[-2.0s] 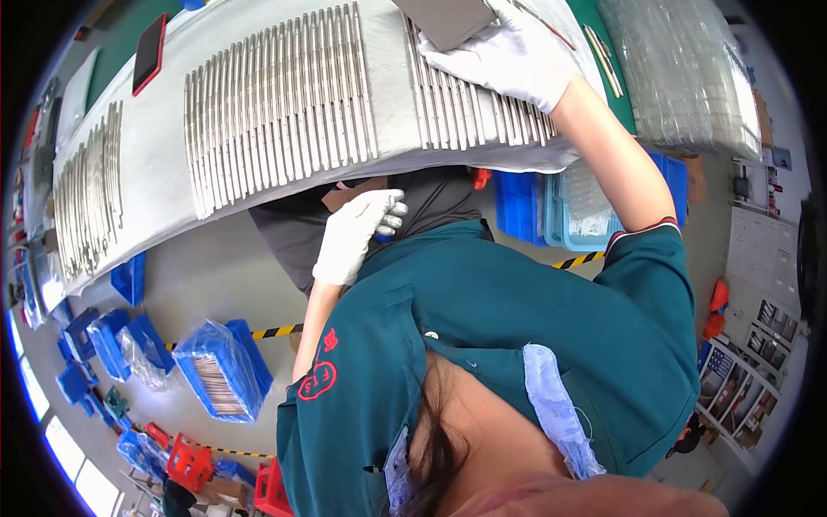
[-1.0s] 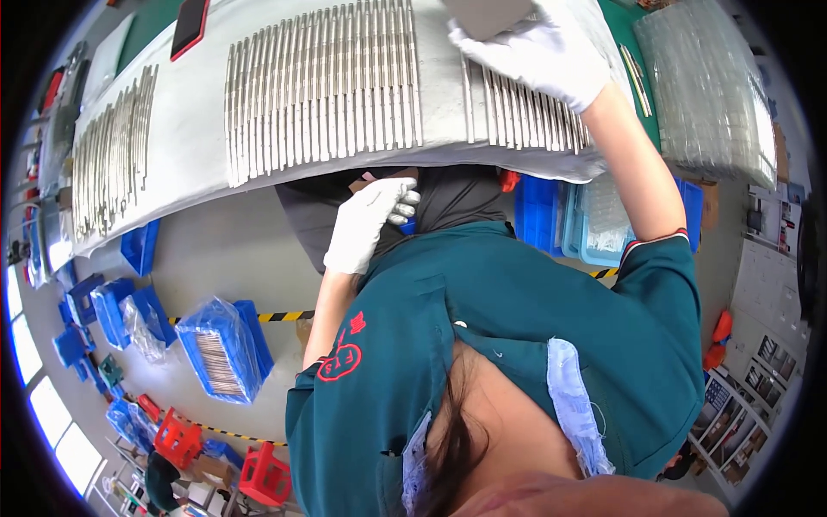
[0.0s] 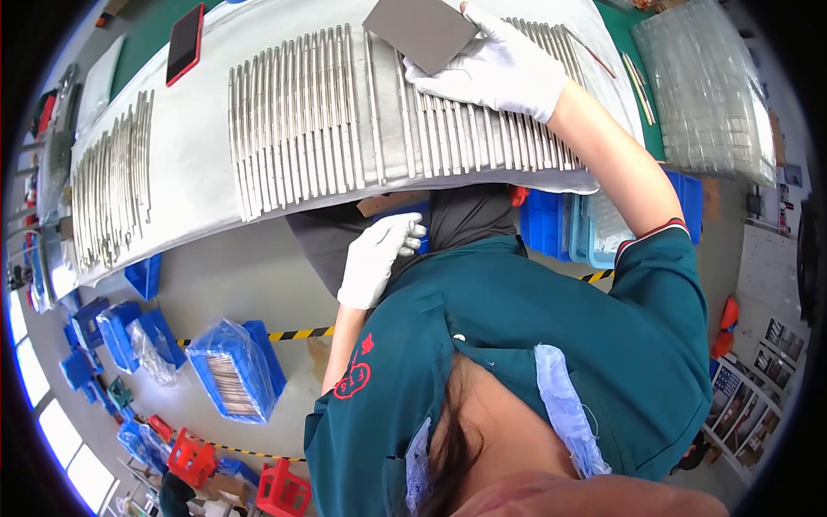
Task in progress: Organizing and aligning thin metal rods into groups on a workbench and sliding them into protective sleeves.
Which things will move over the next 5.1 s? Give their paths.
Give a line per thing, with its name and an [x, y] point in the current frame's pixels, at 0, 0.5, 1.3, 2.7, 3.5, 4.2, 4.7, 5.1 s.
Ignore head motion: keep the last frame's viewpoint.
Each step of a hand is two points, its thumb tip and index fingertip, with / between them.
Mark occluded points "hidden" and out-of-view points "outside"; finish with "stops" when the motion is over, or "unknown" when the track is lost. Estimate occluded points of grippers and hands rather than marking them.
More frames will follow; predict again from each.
gray sanding block: [420, 28] [358, 40] [269, 72] [353, 27] [276, 58] [655, 14] outside [635, 5]
bunch of thin metal rods: [323, 114] [331, 124] [311, 132] [305, 126] [337, 129] [361, 102] stops
bunch of thin metal rods: [523, 114] [516, 87] stops
left hand: [401, 223]/[415, 216] [396, 226]/[412, 220] [365, 221]/[380, 210] [253, 235]/[267, 217] [246, 249]/[256, 232] [347, 199]/[300, 151] [383, 185]/[342, 124] [407, 150]/[365, 83]
right hand: [461, 9]/[424, 18] [398, 10]/[372, 33] [296, 33]/[273, 64] [390, 1]/[352, 45] [305, 19]/[277, 70] [653, 31]/[659, 26] [623, 16]/[634, 11] [631, 23]/[640, 19]

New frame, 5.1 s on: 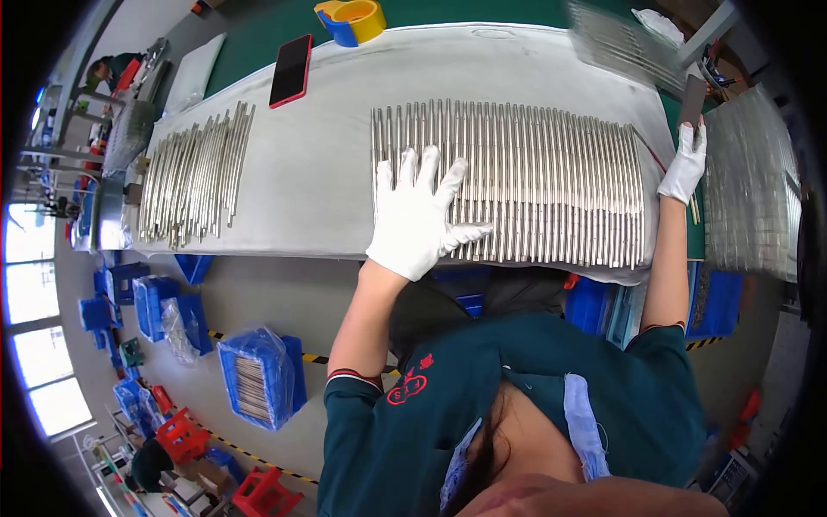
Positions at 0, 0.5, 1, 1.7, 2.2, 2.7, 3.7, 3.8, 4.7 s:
bunch of thin metal rods: [446, 176] [422, 178] [441, 178] [436, 182] [419, 176] [430, 181] [440, 172] stops
bunch of thin metal rods: [580, 189] [580, 189] [580, 189] [580, 189] [580, 189] [580, 189] [591, 190] [592, 191] [554, 178]
left hand: [480, 227]/[454, 159] [422, 208]/[391, 154] [464, 215]/[434, 154] [537, 243]/[525, 169] [491, 227]/[459, 154] [529, 234]/[497, 157] [544, 236]/[533, 162] [547, 234]/[536, 158] [630, 290]/[648, 225]
right hand: [688, 120]/[696, 114] [682, 118]/[693, 114] [685, 120]/[692, 113] [685, 119]/[692, 111] [680, 124]/[692, 113] [680, 116]/[691, 111] [689, 124]/[688, 113] [691, 124]/[686, 112] [676, 115]/[677, 108]

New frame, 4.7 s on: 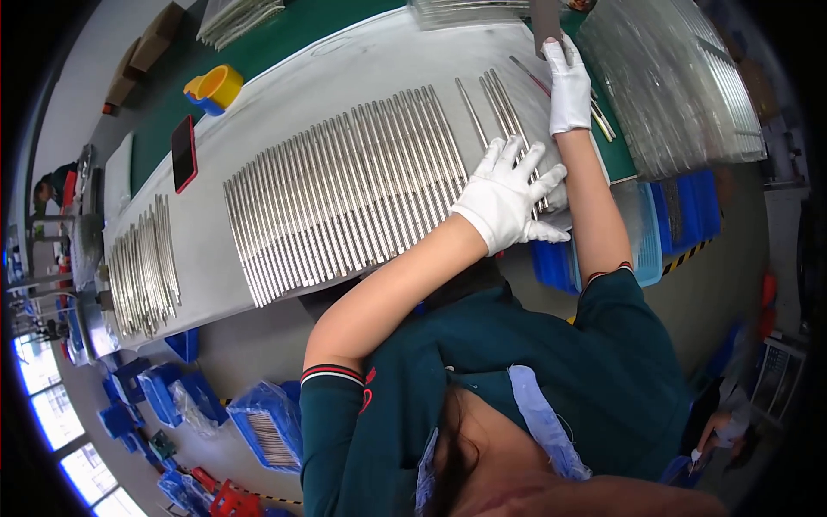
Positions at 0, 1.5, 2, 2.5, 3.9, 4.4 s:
gray sanding block: [547, 23] [516, 57] stops
bunch of thin metal rods: [295, 211] [322, 201] [326, 201] [332, 208] [306, 275] [258, 156]
bunch of thin metal rods: [426, 160] [456, 157] stops
left hand: [558, 240]/[556, 163] [289, 192]/[263, 189] [301, 135]/[299, 124] [309, 149]/[304, 135] [353, 211]/[334, 195] [284, 131]/[248, 114]
right hand: [547, 36]/[553, 29] [443, 167]/[417, 122] [325, 131]/[331, 109] [317, 150]/[323, 121] [343, 253]/[300, 175] [270, 168]/[280, 154]

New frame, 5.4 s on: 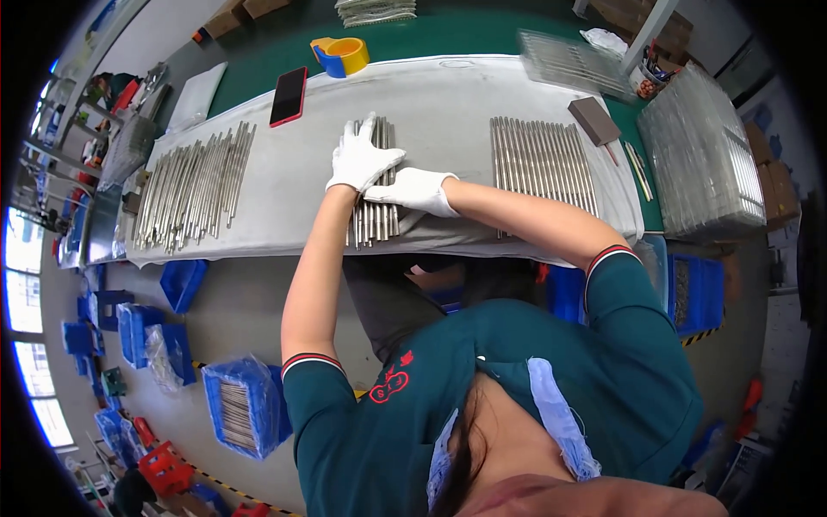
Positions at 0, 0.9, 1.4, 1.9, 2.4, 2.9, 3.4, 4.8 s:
bunch of thin metal rods: [373, 181] [348, 191] stops
bunch of thin metal rods: [541, 171] [522, 178] [499, 185] [500, 204] [505, 203] [505, 194] [500, 106] [462, 172]
left hand: [403, 155]/[368, 114] [438, 162]/[420, 123] [485, 127]/[476, 117] [487, 138]/[479, 133] [438, 235]/[471, 194] [526, 235]/[555, 226] [528, 62]/[515, 50] [490, 148]/[451, 97]
right hand: [364, 189]/[365, 192] [515, 208]/[498, 165] [496, 126]/[494, 116] [498, 140]/[496, 130] [576, 238]/[545, 191] [533, 233]/[526, 190] [515, 79]/[492, 63] [450, 178]/[440, 182]

